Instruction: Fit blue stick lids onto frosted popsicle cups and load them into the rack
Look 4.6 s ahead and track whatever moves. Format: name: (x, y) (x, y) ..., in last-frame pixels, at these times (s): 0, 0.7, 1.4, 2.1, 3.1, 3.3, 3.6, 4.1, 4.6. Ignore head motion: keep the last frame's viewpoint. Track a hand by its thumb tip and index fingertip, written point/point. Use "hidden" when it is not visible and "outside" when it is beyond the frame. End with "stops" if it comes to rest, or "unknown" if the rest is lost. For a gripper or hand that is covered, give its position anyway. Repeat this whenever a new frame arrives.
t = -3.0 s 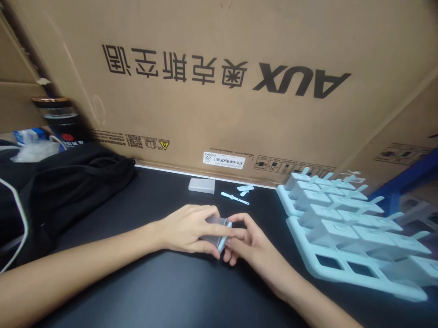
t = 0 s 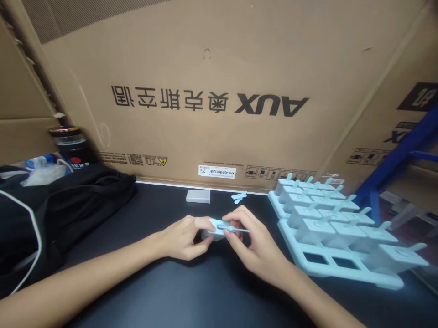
frosted popsicle cup: (211, 234) (288, 285) (354, 258) (353, 258) (359, 259) stops
blue slotted lid: (220, 226) (307, 279) (371, 250) (365, 249) (368, 252) stops
blue popsicle stick: (231, 229) (327, 282) (385, 248) (380, 247) (376, 243) stops
frosted popsicle cup: (198, 196) (198, 196) (198, 196) (201, 205) (209, 223) (209, 225) (207, 225) (205, 237) (208, 238)
blue slotted lid: (239, 196) (239, 196) (239, 196) (239, 196) (232, 200) (222, 218) (219, 224) (215, 232) (219, 235)
blue popsicle stick: (239, 200) (239, 200) (239, 200) (239, 200) (239, 200) (239, 200) (239, 200) (239, 200) (243, 210)
left hand: (209, 241)/(216, 231) (230, 291)/(238, 264) (215, 236)/(217, 231) (204, 213)/(196, 207) (206, 232)/(214, 212) (208, 234)/(217, 213) (215, 241)/(218, 204) (219, 251)/(219, 230) (211, 242)/(223, 225)
right hand: (228, 232)/(224, 226) (306, 295)/(292, 273) (373, 258)/(363, 243) (377, 257)/(361, 241) (233, 207)/(234, 204) (221, 226)/(226, 223) (217, 225)/(225, 233) (225, 223)/(222, 233) (249, 216)/(246, 212)

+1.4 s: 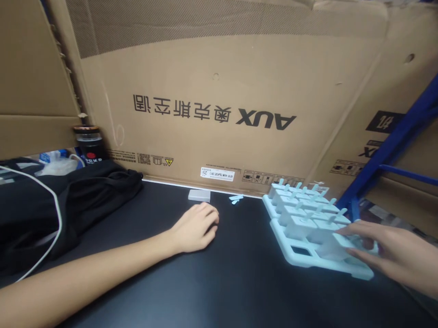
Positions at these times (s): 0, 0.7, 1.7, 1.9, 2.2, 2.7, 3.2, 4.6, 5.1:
blue popsicle stick: (353, 237) (349, 236) (344, 231) (344, 231) (344, 231) (344, 231) (344, 231) (344, 231) (347, 234)
frosted popsicle cup: (199, 195) (202, 202) (210, 215) (211, 217) (209, 216) (207, 226) (210, 225) (314, 244) (314, 246)
blue slotted lid: (236, 198) (236, 198) (230, 198) (221, 211) (219, 216) (214, 225) (218, 226) (316, 234) (315, 234)
blue popsicle stick: (236, 201) (236, 201) (236, 201) (236, 201) (236, 201) (236, 201) (240, 209) (319, 225) (316, 227)
left hand: (215, 227)/(216, 224) (205, 208)/(198, 204) (207, 223)/(215, 206) (209, 225)/(217, 207) (215, 231)/(219, 199) (218, 238)/(218, 222) (212, 230)/(223, 217) (315, 251)/(312, 234) (303, 267)/(306, 234)
right hand: (344, 245)/(338, 236) (347, 245)/(337, 234) (232, 203)/(232, 201) (221, 215)/(225, 214) (218, 214)/(224, 222) (224, 216)/(221, 225) (245, 214)/(242, 210) unknown

